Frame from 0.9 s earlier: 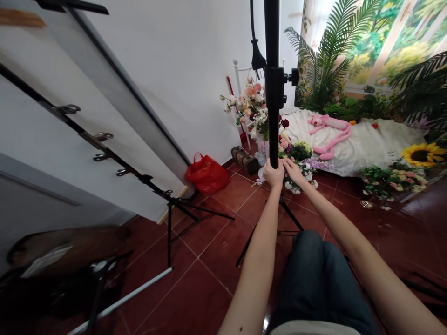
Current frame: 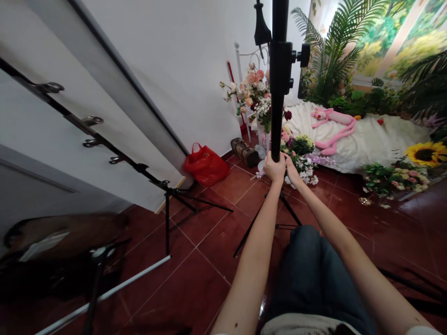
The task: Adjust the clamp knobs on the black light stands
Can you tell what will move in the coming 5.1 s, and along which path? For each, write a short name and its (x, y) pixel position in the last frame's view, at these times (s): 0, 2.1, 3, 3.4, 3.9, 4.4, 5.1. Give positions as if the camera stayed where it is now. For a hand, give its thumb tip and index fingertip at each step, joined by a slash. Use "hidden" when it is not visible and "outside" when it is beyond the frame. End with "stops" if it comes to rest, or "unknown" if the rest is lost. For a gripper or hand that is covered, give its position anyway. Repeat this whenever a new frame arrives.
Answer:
black light stand with hanging power cord: (276, 144) (277, 145) (351, 211) stops
left hand: (280, 152)/(277, 155) (280, 152)/(277, 154) (364, 209)/(362, 205) outside outside outside outside
right hand: (288, 159)/(279, 156) (295, 188)/(302, 197) outside outside outside outside outside

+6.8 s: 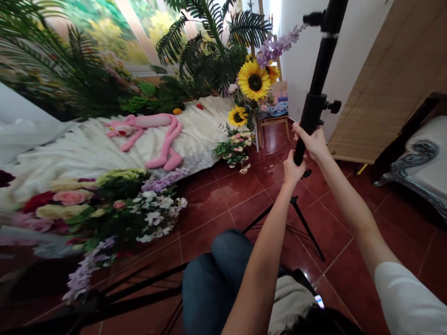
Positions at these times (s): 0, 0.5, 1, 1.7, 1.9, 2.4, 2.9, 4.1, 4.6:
right hand: (292, 123)/(293, 127) (301, 83)/(299, 105) (295, 132)/(309, 112) (306, 175)/(307, 169) (304, 175)/(308, 167) (305, 170)/(305, 165) (304, 169)/(310, 173) (303, 173)/(309, 179) (306, 168)/(311, 184)

